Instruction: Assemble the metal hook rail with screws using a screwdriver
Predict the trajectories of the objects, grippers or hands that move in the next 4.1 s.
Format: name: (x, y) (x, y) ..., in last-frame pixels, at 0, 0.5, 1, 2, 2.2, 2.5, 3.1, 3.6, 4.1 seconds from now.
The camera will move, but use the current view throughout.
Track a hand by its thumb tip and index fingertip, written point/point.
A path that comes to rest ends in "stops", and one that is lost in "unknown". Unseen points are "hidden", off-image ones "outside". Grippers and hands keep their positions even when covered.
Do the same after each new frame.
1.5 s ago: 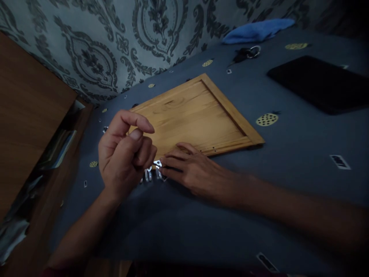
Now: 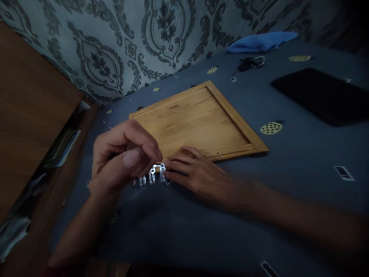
small screwdriver: hidden (160, 163) (161, 164) (147, 158) (147, 156) (144, 151) (148, 149) (150, 152) (152, 154)
left hand: (148, 145)/(161, 162) (158, 142)/(169, 162) (164, 121)/(163, 137) (145, 115)/(147, 139) (140, 117)/(150, 137) (137, 115)/(146, 141) (149, 118)/(157, 144) (150, 125)/(167, 141) (140, 101)/(149, 131)

